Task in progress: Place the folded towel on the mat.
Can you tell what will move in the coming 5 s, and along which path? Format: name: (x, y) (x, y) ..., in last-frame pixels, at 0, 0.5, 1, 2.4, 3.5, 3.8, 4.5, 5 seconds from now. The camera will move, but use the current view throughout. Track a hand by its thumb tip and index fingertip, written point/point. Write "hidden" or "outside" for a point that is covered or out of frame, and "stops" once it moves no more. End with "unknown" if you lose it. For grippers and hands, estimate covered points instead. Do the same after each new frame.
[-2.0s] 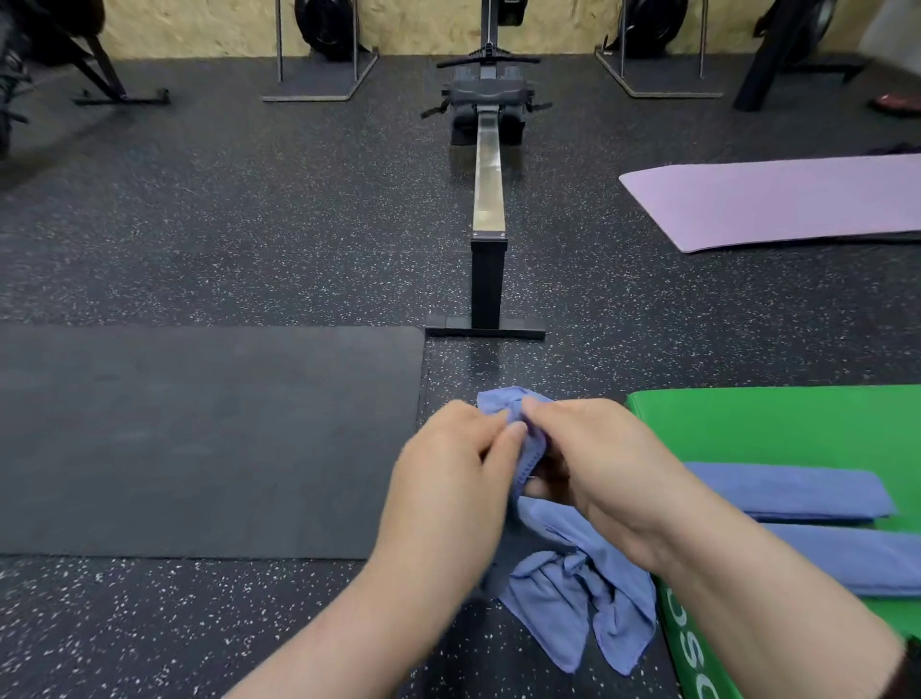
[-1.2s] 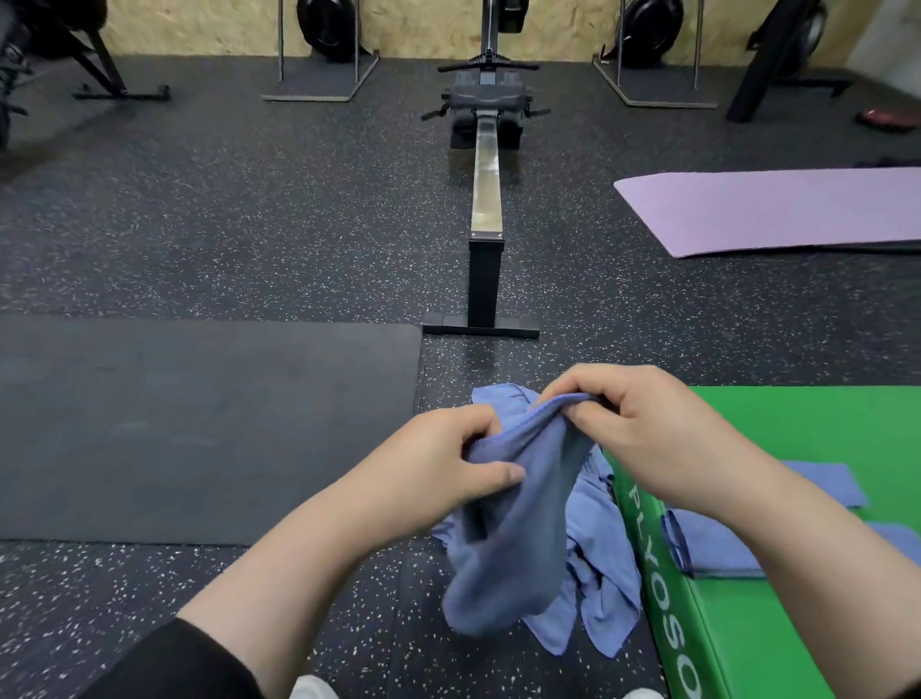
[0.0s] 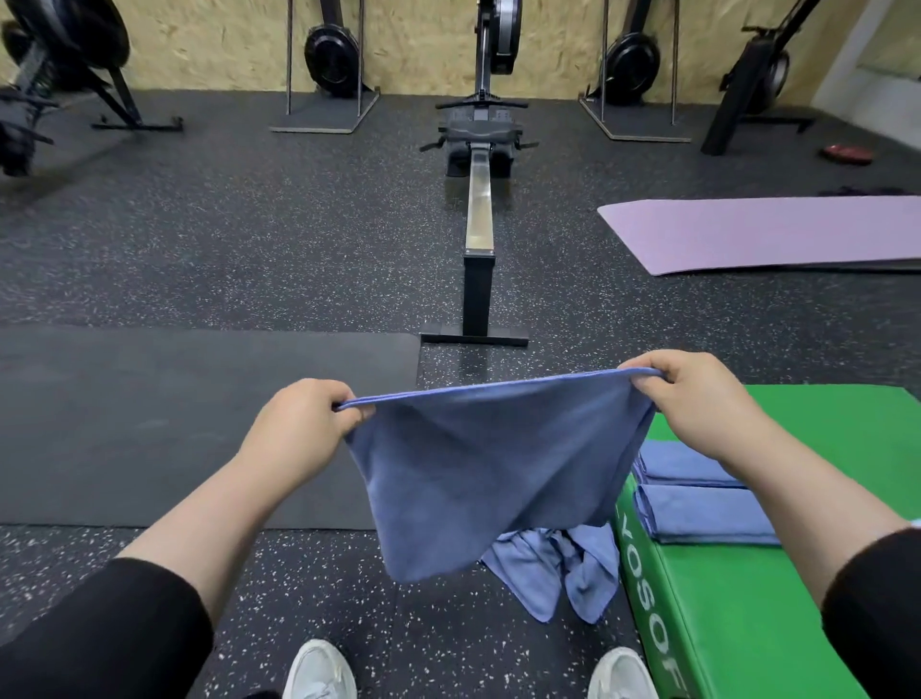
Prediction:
blue towel: (489, 461) (490, 407) (506, 418) (501, 438) (489, 449) (482, 449) (487, 437) (476, 424)
left hand: (365, 402)/(342, 430) (347, 352)/(367, 354) (360, 351)/(372, 363) (423, 429)/(429, 430) (480, 370)/(476, 409) (488, 377)/(486, 404) (473, 411)/(440, 402) (463, 381)/(437, 386)
right hand: (643, 379)/(615, 382) (642, 354)/(631, 357) (664, 345)/(649, 356) (567, 363)/(542, 361) (502, 381)/(479, 401) (495, 361)/(466, 381) (521, 384)/(493, 390) (522, 383)/(522, 397)

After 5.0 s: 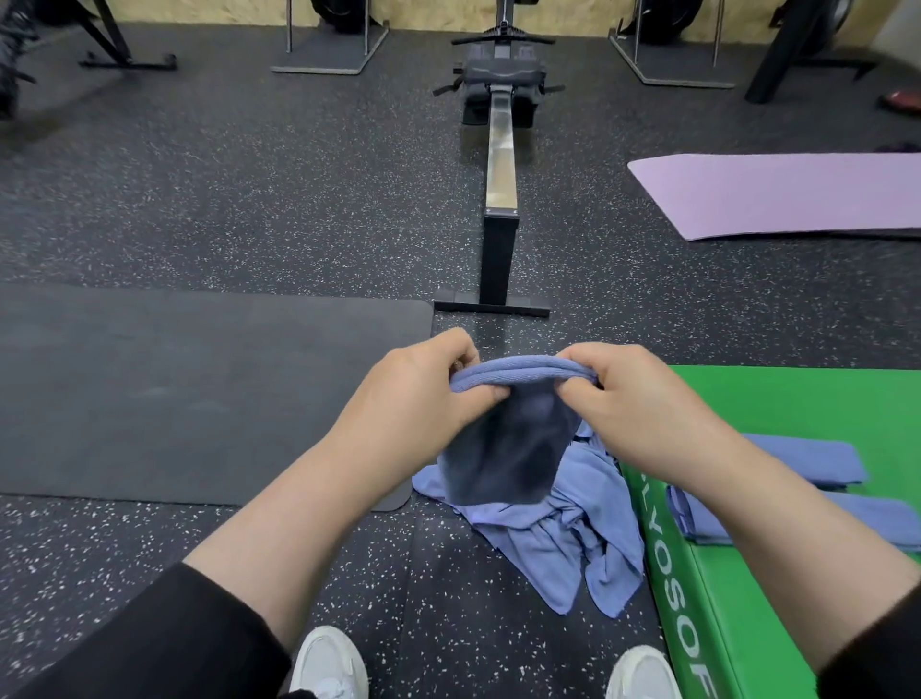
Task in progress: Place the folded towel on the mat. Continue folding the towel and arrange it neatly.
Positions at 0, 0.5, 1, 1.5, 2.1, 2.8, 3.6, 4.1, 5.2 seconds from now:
blue towel: (511, 432) (514, 465) (532, 428) (513, 463) (549, 421) (590, 408) (692, 422) (854, 447) (836, 508)
left hand: (497, 379)/(464, 385) (493, 380)/(492, 348) (471, 363)/(479, 317) (546, 426)/(537, 411) (561, 405)/(554, 400) (551, 511)/(538, 481) (555, 453)/(519, 477) (720, 428)/(709, 425) (702, 510)/(694, 480)
right hand: (569, 381)/(569, 399) (530, 397)/(548, 421) (544, 384)/(533, 384) (542, 374)/(539, 366) (549, 345)/(525, 322) (682, 258)/(663, 259) (863, 331)/(851, 344) outside (775, 470)/(776, 463)

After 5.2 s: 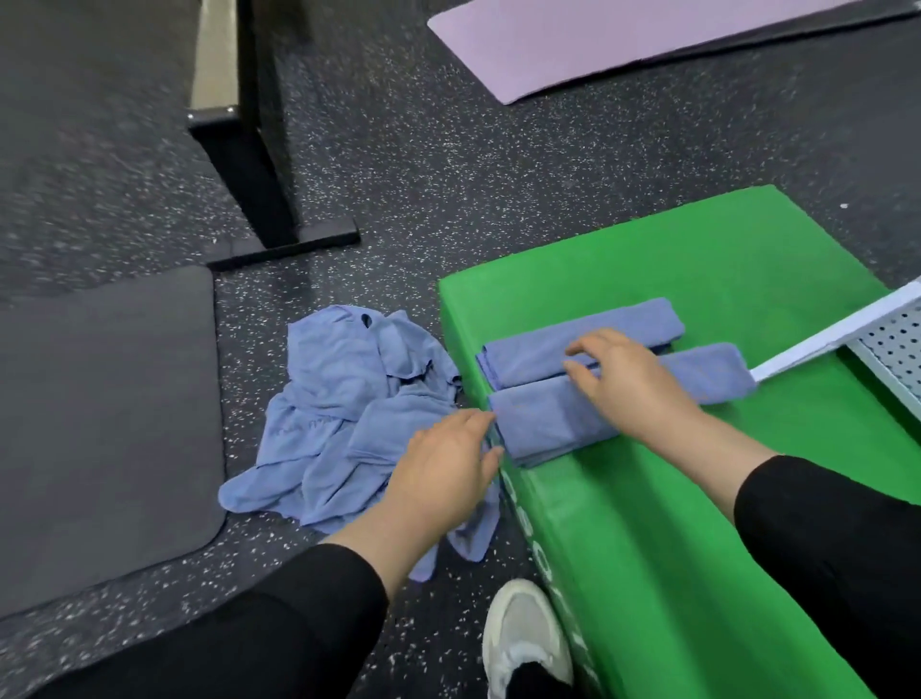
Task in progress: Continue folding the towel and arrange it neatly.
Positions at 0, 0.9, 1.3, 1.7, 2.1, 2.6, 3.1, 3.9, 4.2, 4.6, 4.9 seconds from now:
blue towel: hidden (384, 448) (306, 459) outside (0, 658) outside outside outside outside outside outside
left hand: (497, 444)/(491, 407) (280, 491)/(279, 487) (186, 446)/(200, 429) outside outside outside outside outside outside outside outside
right hand: (570, 365)/(574, 355) (370, 438)/(375, 442) (279, 336)/(256, 346) outside outside outside (63, 382)/(24, 402) outside outside outside outside/(90, 454)

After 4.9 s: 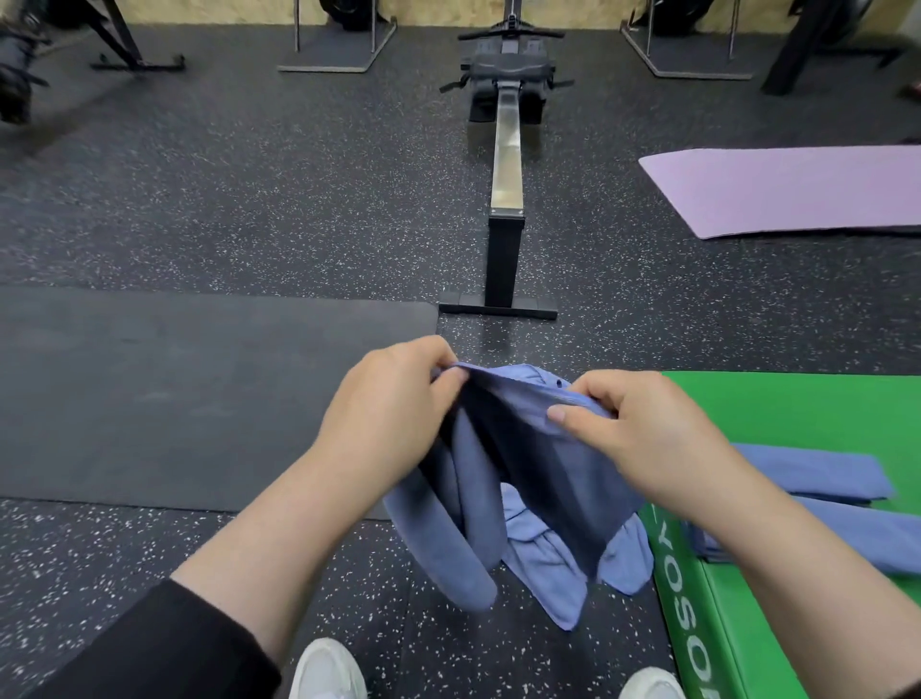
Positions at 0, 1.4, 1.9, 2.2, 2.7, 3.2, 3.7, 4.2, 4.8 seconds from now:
blue towel: (511, 461) (527, 459) (544, 464) (547, 456) (541, 528) (534, 468) (535, 480) (517, 459) (519, 510)
left hand: (464, 367)/(455, 372) (514, 407)/(510, 356) (546, 402)/(547, 309) (504, 394)/(515, 306) (554, 429)/(523, 441) (407, 439)/(395, 452) (359, 377)/(349, 414) (448, 372)/(456, 394) (511, 448)/(488, 460)
right hand: (548, 409)/(581, 427) (557, 389)/(539, 402) (558, 373)/(523, 412) (571, 401)/(556, 412) (573, 413)/(572, 429) (648, 397)/(627, 408) (729, 387)/(701, 402) (676, 456)/(666, 406) (530, 410)/(552, 421)

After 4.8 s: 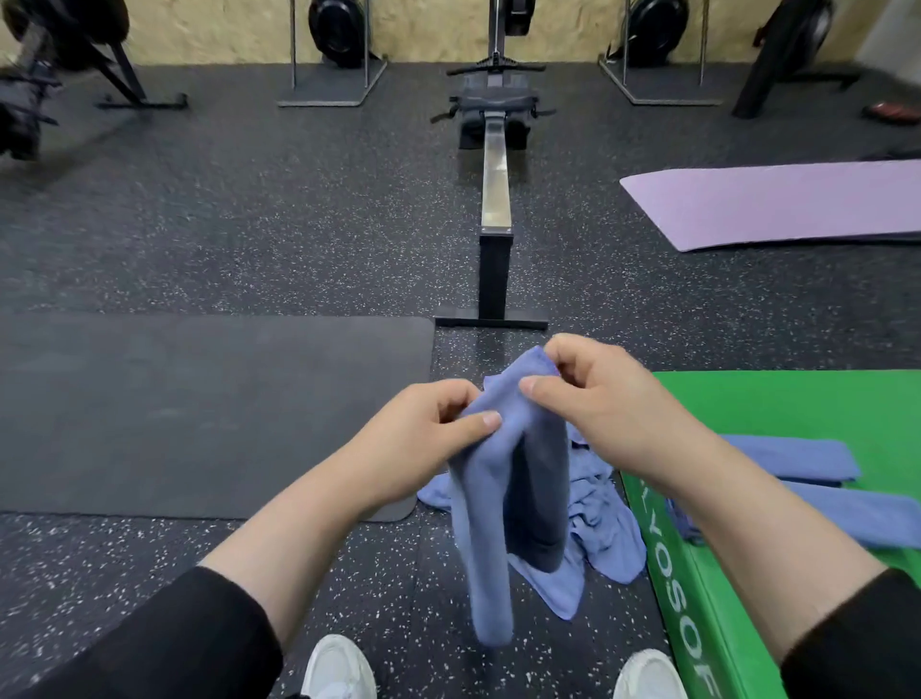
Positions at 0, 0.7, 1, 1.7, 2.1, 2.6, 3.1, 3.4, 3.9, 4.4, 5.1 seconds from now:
blue towel: (511, 468) (520, 415) (504, 420) (510, 444) (530, 399) (527, 436) (509, 410) (526, 413) (509, 432) (512, 397) (532, 419)
left hand: (502, 416)/(483, 431) (355, 399)/(370, 412) (391, 362)/(396, 377) (498, 386)/(475, 420) (533, 404)/(546, 417) (499, 408)/(478, 404) (484, 362)/(457, 371) (494, 374)/(488, 366) (488, 374)/(498, 353) (486, 364)/(497, 308) (539, 433)/(541, 408)
right hand: (517, 384)/(536, 394) (615, 337)/(596, 356) (628, 349)/(632, 362) (520, 388)/(500, 393) (517, 362)/(515, 385) (560, 380)/(533, 384) (567, 364)/(564, 380) (561, 360)/(558, 373) (528, 382)/(536, 405) (498, 405)/(495, 383) (547, 346)/(541, 346)

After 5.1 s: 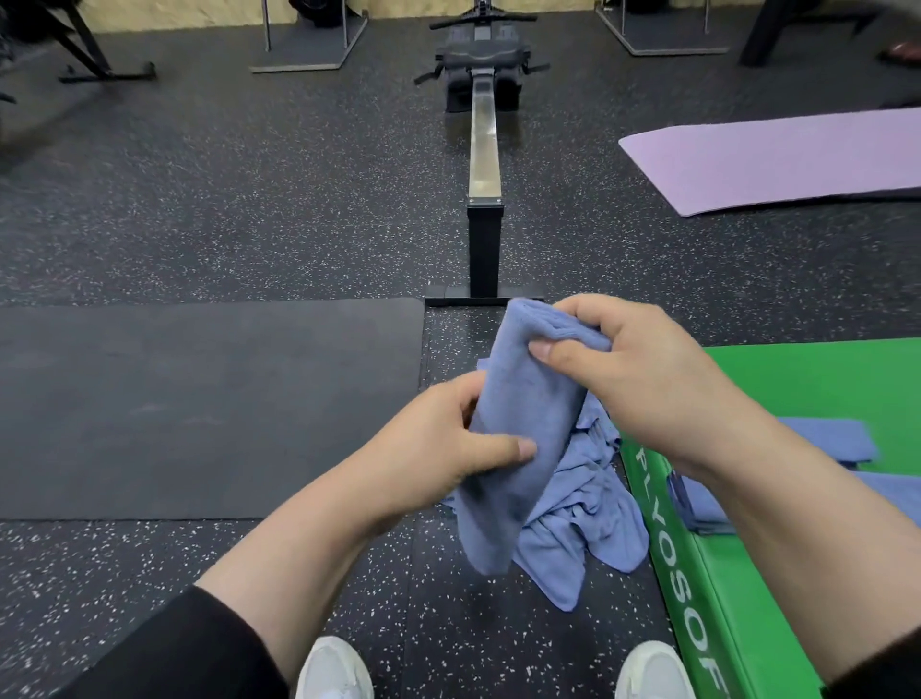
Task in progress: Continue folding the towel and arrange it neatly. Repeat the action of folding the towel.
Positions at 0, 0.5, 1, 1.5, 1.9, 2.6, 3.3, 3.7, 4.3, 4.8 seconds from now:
blue towel: (521, 425) (558, 420) (650, 420) (875, 447) (802, 431) (771, 429) stops
blue towel: hidden hidden hidden hidden hidden hidden (520, 461) (518, 450) (541, 379) (526, 468)
left hand: (527, 445)/(530, 415) (497, 515)/(483, 490) (517, 453)/(500, 460) (714, 447)/(702, 455) (703, 429)/(687, 408) (712, 423)/(704, 412) (477, 447)/(471, 448) (481, 453)/(476, 454) (455, 338)/(451, 335) (483, 390)/(486, 382)
right hand: (534, 344)/(528, 343) (667, 298)/(647, 292) (811, 362)/(806, 361) outside outside (802, 403)/(808, 402) (544, 478)/(524, 457) (531, 456)/(540, 454) (575, 310)/(557, 311) (548, 357)/(523, 356)

